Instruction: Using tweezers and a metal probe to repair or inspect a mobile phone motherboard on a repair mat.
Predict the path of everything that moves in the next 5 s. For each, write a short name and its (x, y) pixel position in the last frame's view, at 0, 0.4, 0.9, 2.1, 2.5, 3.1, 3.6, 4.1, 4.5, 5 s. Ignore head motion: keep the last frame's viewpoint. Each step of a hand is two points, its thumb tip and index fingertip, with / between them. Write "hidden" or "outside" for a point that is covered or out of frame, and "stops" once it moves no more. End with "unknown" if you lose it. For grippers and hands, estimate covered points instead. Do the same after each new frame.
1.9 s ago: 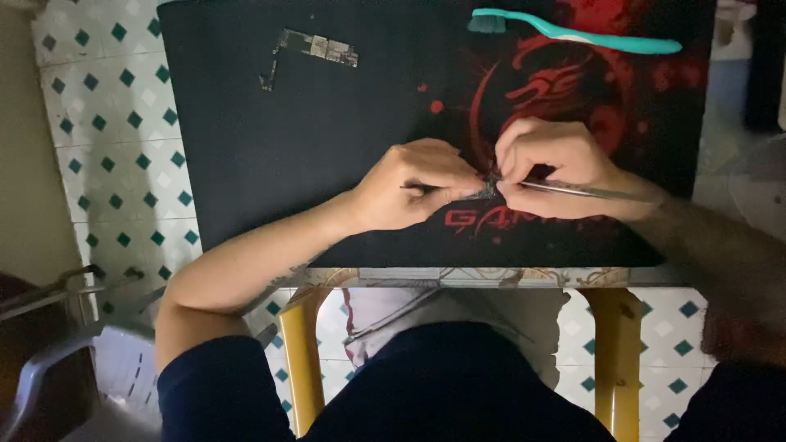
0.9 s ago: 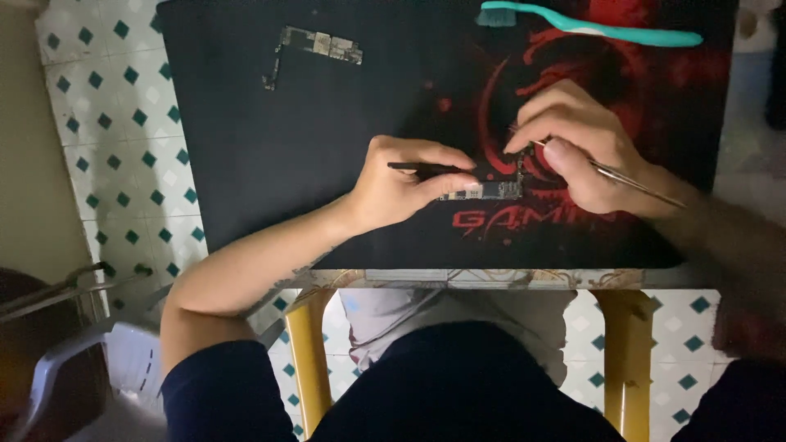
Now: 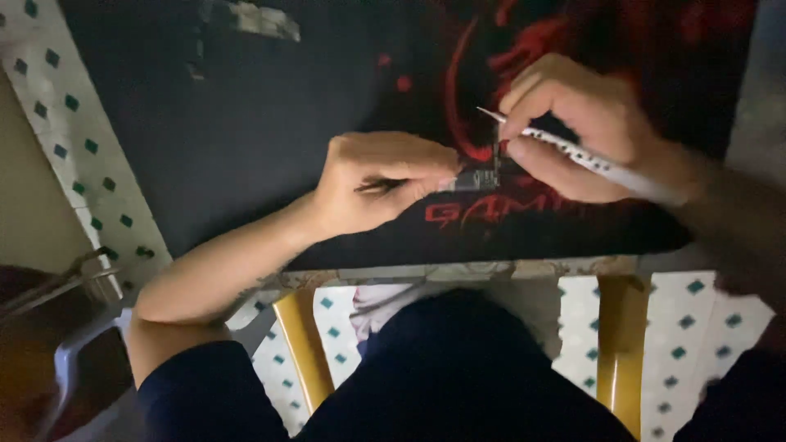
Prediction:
L-shaped phone motherboard: (461, 182) (468, 165) (469, 167) (467, 172) stops
silver perforated tweezers: (582, 156) (594, 168) (593, 169) (588, 170) (595, 163) (581, 136) (624, 109) (616, 62) (600, 62) (604, 58)
left hand: (441, 181)/(452, 176) (445, 191)/(460, 181) (447, 177)/(463, 177) (449, 179)/(469, 185) (447, 181)/(461, 183) (450, 198)/(460, 184) (453, 199)/(464, 185) (447, 198)/(461, 184) (448, 193)/(460, 175) (445, 187)/(461, 182)
right hand: (506, 135)/(508, 132) (493, 166)/(507, 172) (493, 162)/(516, 168) (500, 164)/(514, 181) (491, 175)/(509, 173) (490, 137)/(482, 129) (519, 105)/(505, 103) (509, 107)/(508, 96) (509, 109)/(501, 112) (519, 110)/(520, 90)

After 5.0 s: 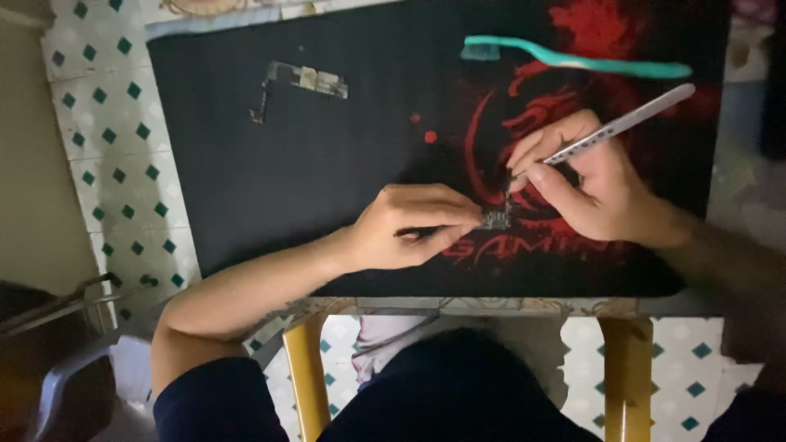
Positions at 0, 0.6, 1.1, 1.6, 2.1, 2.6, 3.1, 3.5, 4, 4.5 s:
silver perforated tweezers: (601, 135) (581, 155) (570, 167) (565, 175) (557, 181) (556, 181) (563, 184) (555, 189) stops
right hand: (532, 170)/(534, 154) (520, 197)/(536, 180) (513, 200)/(529, 199) (514, 211)/(527, 203) (507, 217)/(517, 208) (507, 205)/(512, 207) (507, 209)/(517, 215) stops

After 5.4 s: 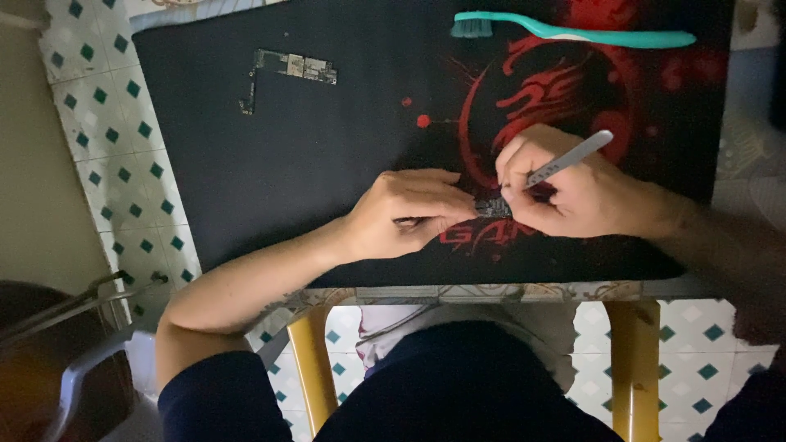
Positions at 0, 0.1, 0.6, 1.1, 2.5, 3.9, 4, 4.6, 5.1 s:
L-shaped phone motherboard: (480, 209) (480, 209) (481, 208) (481, 209) (447, 207) (447, 207) (447, 207) (447, 207) (447, 226)
silver perforated tweezers: (558, 165) (558, 166) (564, 167) (560, 167) (555, 287) (530, 340) (529, 339) (527, 338) (530, 332)
thin black probe tool: (411, 221) (412, 221) (411, 220) (411, 220) hidden hidden hidden (410, 324) (394, 252)
left hand: (463, 214)/(485, 221) (462, 213)/(481, 219) (461, 213)/(482, 219) (462, 211)/(483, 221) (327, 264)/(334, 265) (399, 312)/(402, 283) (410, 309)/(412, 287) (439, 338)/(453, 333) (424, 260)/(418, 254)
right hand: (505, 189)/(516, 195) (507, 188)/(517, 200) (511, 187)/(518, 198) (508, 186)/(517, 197) (519, 279)/(517, 259) (516, 337)/(534, 333) (515, 335)/(531, 331) (517, 335)/(521, 317) (510, 325)/(518, 306)

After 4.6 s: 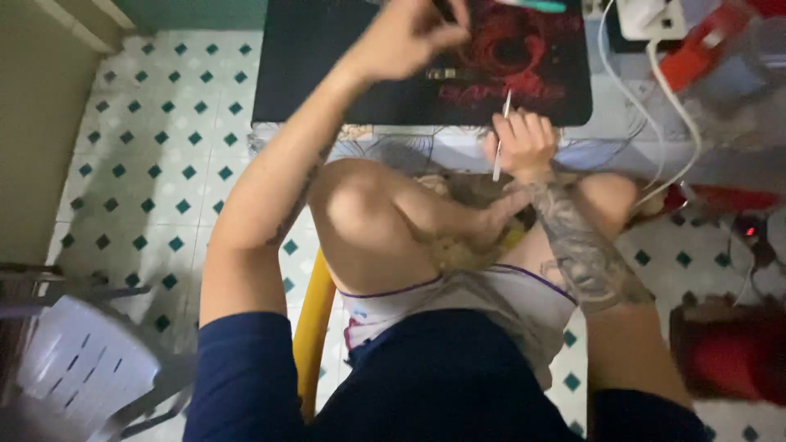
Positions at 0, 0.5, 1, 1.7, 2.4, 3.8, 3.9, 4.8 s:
L-shaped phone motherboard: (450, 74) (450, 69) (463, 85) (468, 59) (474, 62) (473, 68) stops
silver perforated tweezers: (501, 135) (503, 125) (482, 54) (516, 6) (527, 28) (531, 52) (532, 48) (534, 45)
thin black probe tool: (445, 12) (422, 49) (447, 62) (440, 19) (430, 33) (436, 35) stops
left hand: (457, 36)/(465, 32) (440, 55)/(436, 55) (467, 82)/(464, 84) (468, 21)/(469, 22) (464, 39)/(469, 34) (468, 44)/(466, 42) stops
right hand: (495, 127)/(497, 114) (490, 113)/(495, 105) (467, 41)/(469, 41) outside/(486, 19) (492, 48)/(503, 41) (491, 69)/(505, 57) stops

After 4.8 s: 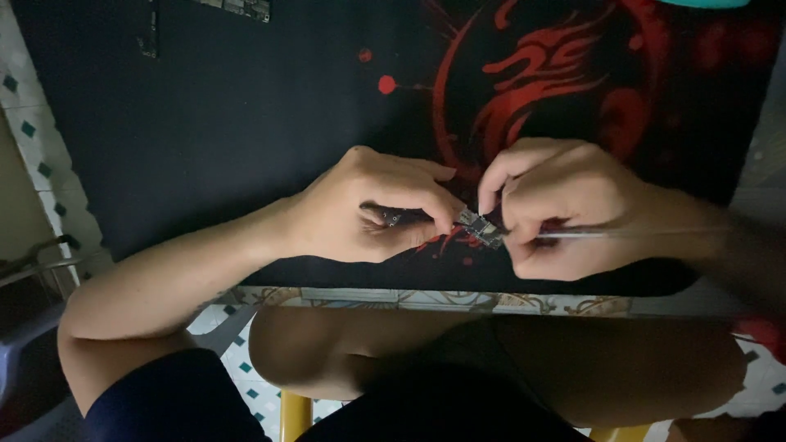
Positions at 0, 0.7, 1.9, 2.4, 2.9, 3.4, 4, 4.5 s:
silver perforated tweezers: (608, 232) (609, 228) (612, 234) (611, 230) (608, 232) (607, 226) (597, 243) (595, 247)

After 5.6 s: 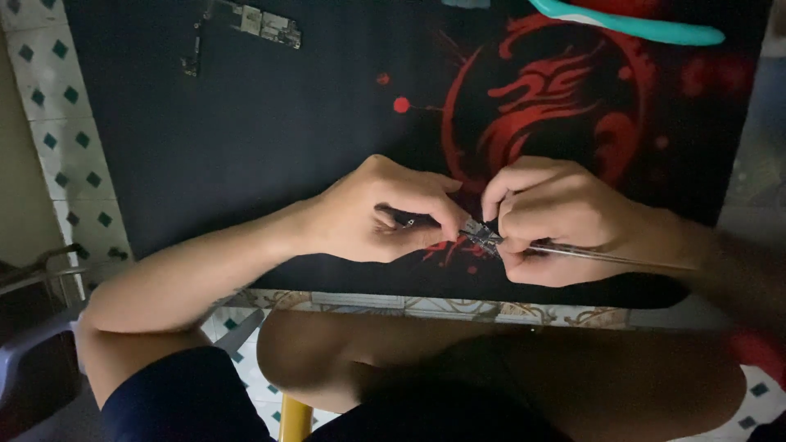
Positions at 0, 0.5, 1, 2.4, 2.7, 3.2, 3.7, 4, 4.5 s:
L-shaped phone motherboard: (472, 230) (470, 230) (469, 232) (465, 221) (465, 205) (465, 214) stops
silver perforated tweezers: (592, 255) (585, 260) (562, 310) (543, 237) (557, 212) (565, 224) (584, 218) (584, 222) (581, 234)
thin black probe tool: (394, 212) (394, 209) (397, 210) (385, 206) (380, 200) (380, 205) (380, 208) (384, 211) (387, 210)
left hand: (458, 238)/(452, 242) (457, 238)/(450, 242) (455, 244)/(451, 243) (450, 231)/(450, 231) (452, 228)/(446, 231) (450, 241)/(447, 242) (441, 234)/(440, 233) (443, 238)/(439, 235) (446, 229)/(438, 236)
right hand: (496, 239)/(531, 250) (488, 245)/(529, 257) (482, 258)/(512, 270) (487, 236)/(493, 212) (500, 193)/(501, 183) (501, 209)/(493, 187) (496, 223)/(504, 223) (491, 225)/(504, 230) (485, 227)/(506, 234)

